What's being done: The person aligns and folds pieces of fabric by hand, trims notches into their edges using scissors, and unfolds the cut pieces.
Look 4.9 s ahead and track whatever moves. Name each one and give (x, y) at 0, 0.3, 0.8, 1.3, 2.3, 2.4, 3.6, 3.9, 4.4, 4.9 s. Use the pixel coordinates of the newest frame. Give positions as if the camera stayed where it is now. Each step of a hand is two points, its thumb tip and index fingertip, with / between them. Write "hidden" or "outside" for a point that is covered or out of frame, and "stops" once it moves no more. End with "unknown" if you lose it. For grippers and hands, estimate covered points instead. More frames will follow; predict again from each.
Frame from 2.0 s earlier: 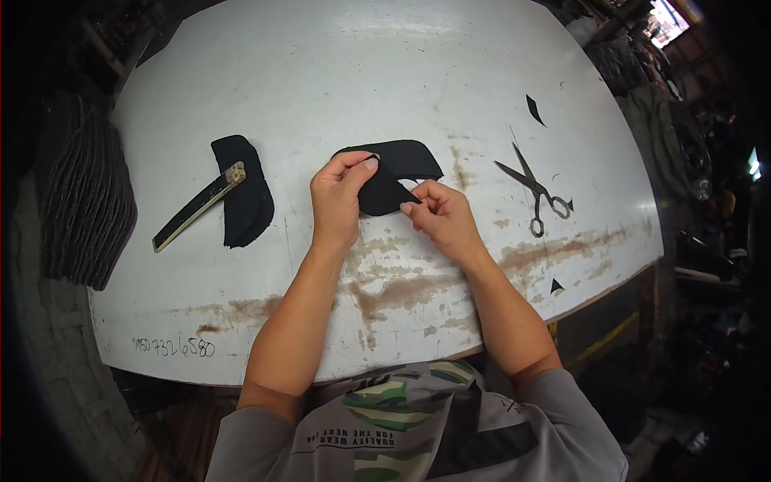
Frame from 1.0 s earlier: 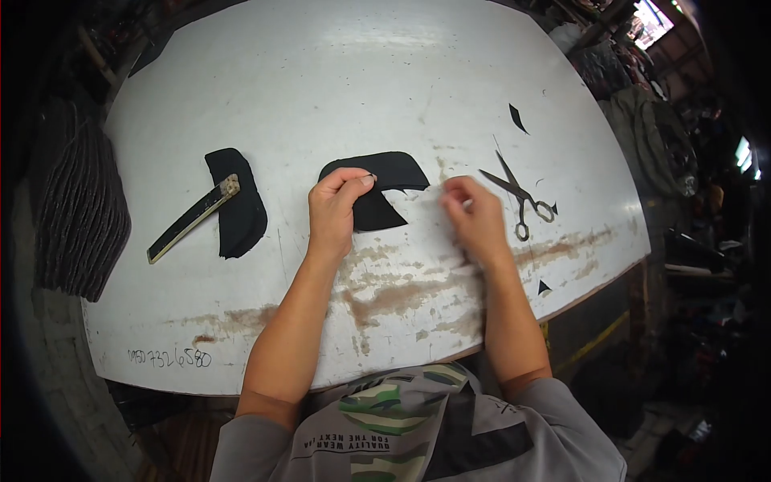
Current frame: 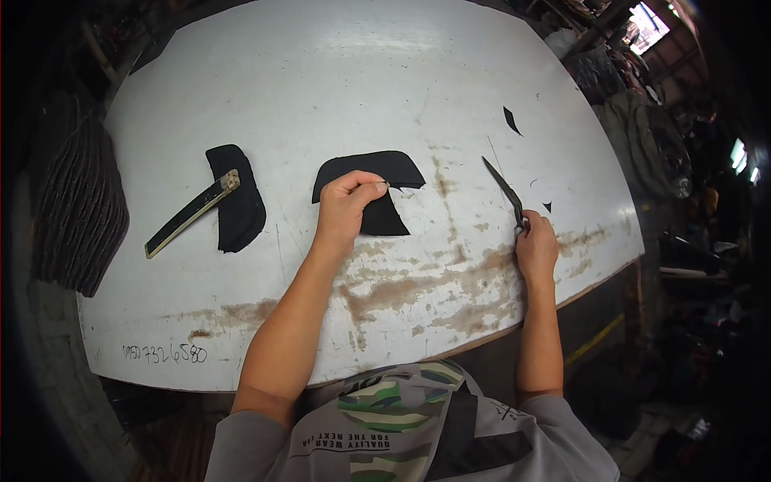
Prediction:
black fabric piece: (379, 214) (380, 216) (381, 220) (382, 221) (382, 224) (382, 225) (372, 199) (374, 182) (392, 179) (402, 180)
metal scissors: (513, 200) (510, 199) (454, 204) (419, 212) (419, 214) (419, 215) (504, 174) stops
right hand: (529, 231)/(526, 213) (521, 234)/(522, 212) (473, 243)/(472, 216) (445, 266)/(444, 229) (445, 265)/(444, 229) (445, 265)/(444, 231) (400, 207)/(397, 187) (387, 211)/(389, 199) (406, 189)/(411, 196) (420, 177)/(417, 190)

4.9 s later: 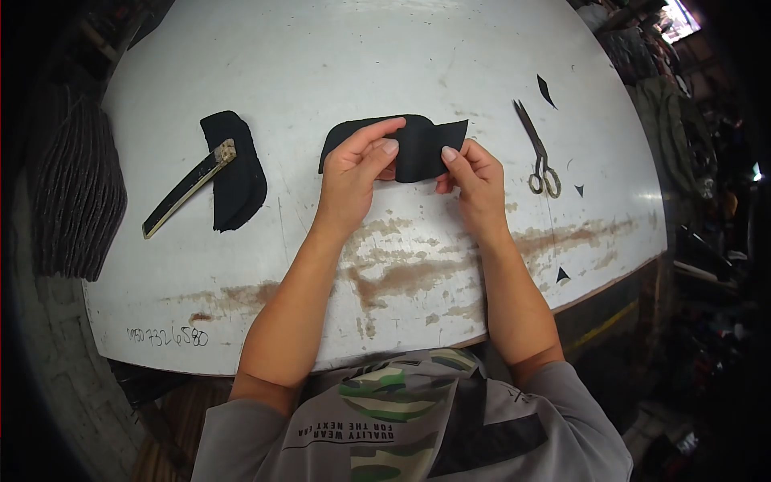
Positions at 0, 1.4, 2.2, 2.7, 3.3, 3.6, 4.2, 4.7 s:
black fabric piece: (424, 152) (445, 143) (410, 157) (318, 137) (233, 148) (233, 150) (230, 153) (237, 168)
left hand: (391, 140)/(400, 123) (406, 165)/(406, 157) (379, 150)/(383, 137) (284, 138)/(284, 125) (204, 157)/(199, 136) (204, 160)/(198, 137) (205, 162)/(201, 140) (193, 181)/(189, 153)
right hand: (446, 149)/(441, 163) (446, 158)/(446, 146) (439, 178)/(429, 179) (387, 197)/(381, 182) (322, 230)/(314, 222) (285, 227)/(265, 204) (267, 227)/(235, 196) (267, 223)/(239, 197)

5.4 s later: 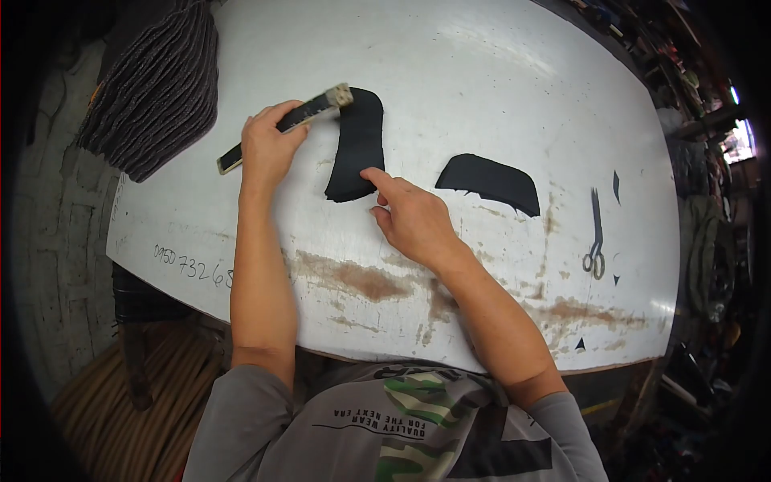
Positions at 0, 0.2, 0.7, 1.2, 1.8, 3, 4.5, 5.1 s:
long black metal bar weight: (288, 124) (305, 132) (316, 141) (320, 149) stops
left hand: (304, 125)/(299, 108) (320, 138)/(322, 116) (326, 152)/(333, 124) unknown
right hand: (382, 210)/(370, 176) (382, 210)/(370, 175) (385, 216)/(376, 178) (433, 252)/(430, 233) (439, 254)/(434, 238) unknown

